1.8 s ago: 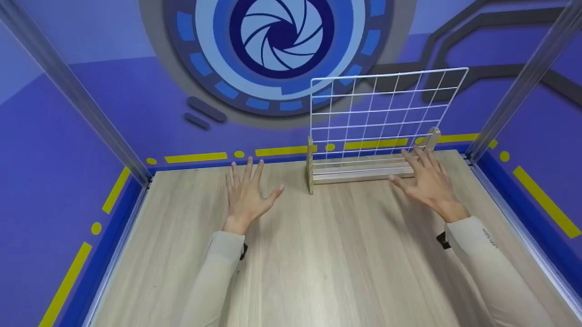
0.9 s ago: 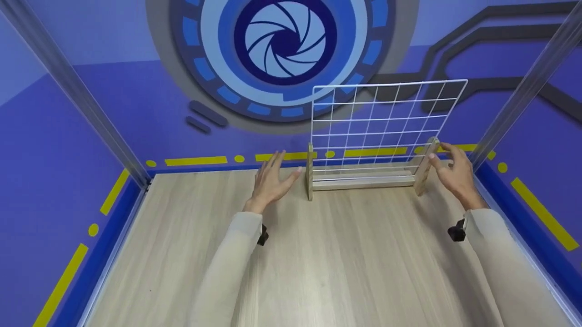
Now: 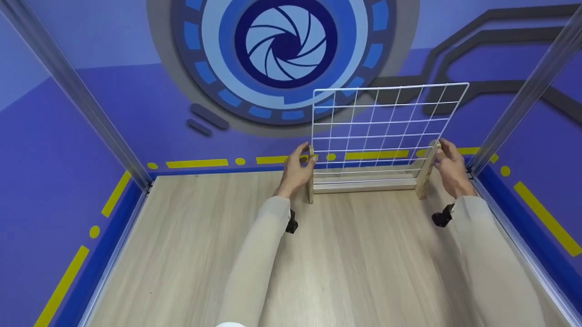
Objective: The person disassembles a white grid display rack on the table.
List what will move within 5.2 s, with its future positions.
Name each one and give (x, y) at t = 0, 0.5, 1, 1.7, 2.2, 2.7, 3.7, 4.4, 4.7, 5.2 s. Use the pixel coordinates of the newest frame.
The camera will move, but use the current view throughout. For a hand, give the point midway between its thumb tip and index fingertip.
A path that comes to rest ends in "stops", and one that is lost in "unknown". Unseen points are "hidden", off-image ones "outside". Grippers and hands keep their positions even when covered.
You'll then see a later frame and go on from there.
white wire grid panel: (376, 138) (376, 138) (362, 140) (347, 142) (330, 143) (318, 146) (288, 153) (267, 162) (256, 165) (238, 172)
wooden rack stand: (366, 183) (366, 183) (354, 185) (341, 187) (327, 189) (316, 191) (291, 198) (273, 205) (263, 207) (247, 213)
left hand: (315, 154) (314, 153) (302, 155) (287, 159) (273, 162) (260, 167) (231, 181) (211, 195) (201, 202) (183, 211)
right hand: (441, 146) (441, 148) (427, 149) (413, 150) (397, 150) (382, 150) (353, 152) (331, 150) (319, 150) (302, 149)

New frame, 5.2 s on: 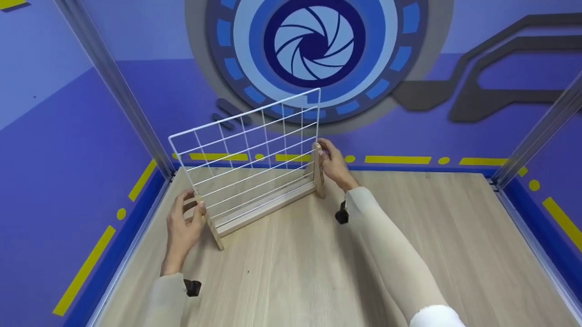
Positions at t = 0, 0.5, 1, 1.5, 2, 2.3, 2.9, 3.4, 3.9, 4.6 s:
white wire grid panel: (258, 166) (246, 169) (245, 169) (243, 166) (243, 166) (244, 166) (244, 166) (244, 166) (244, 166) (243, 161)
left hand: (204, 200) (192, 207) stops
right hand: (321, 149) (309, 149) (309, 150) (308, 154) (296, 157) (278, 165) (258, 168) (249, 168) (248, 166) (247, 162)

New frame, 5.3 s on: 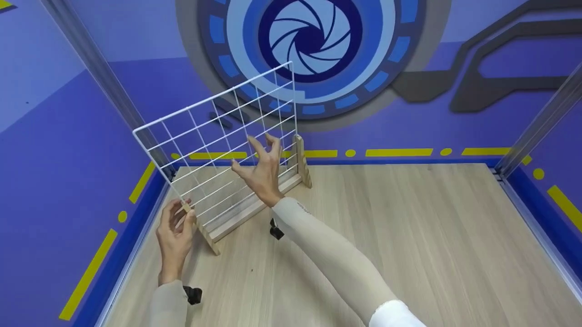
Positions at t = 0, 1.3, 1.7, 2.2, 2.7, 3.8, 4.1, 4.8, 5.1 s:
white wire grid panel: (237, 152) (230, 134) (228, 127) (224, 121) (222, 119) (220, 119) (225, 120) (242, 125) (253, 126)
right hand: (242, 152) (238, 135) (236, 130) (233, 125) (231, 122) (231, 123) (235, 124) (252, 130) (263, 132)

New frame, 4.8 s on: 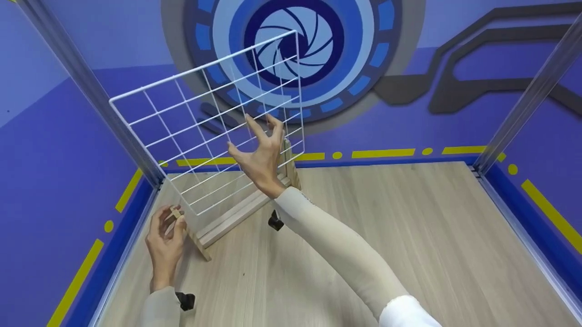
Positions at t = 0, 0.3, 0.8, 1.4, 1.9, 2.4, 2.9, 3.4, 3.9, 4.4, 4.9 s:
white wire grid panel: (230, 128) (242, 129) (262, 138) (278, 141) (291, 148) (301, 159) (312, 169) (330, 175) (346, 179) (358, 183) (364, 187)
right hand: (240, 133) (251, 135) (268, 141) (286, 147) (299, 154) (305, 163) (317, 171) (334, 174) (349, 176) (360, 180) (365, 185)

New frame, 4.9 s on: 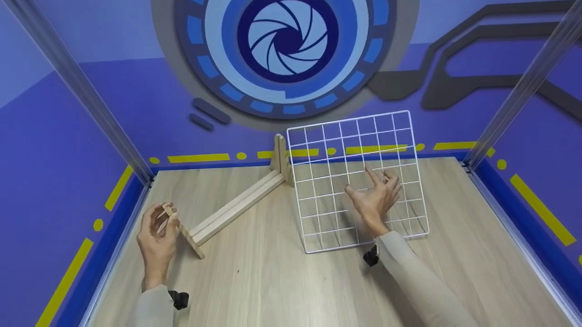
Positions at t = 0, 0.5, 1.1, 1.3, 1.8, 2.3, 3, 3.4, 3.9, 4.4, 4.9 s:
white wire grid panel: (358, 183) (362, 188) (365, 193) (366, 194) (367, 198) (367, 200) (370, 202) stops
right hand: (359, 180) (364, 183) (364, 185) (364, 187) (365, 191) (365, 193) (368, 196) stops

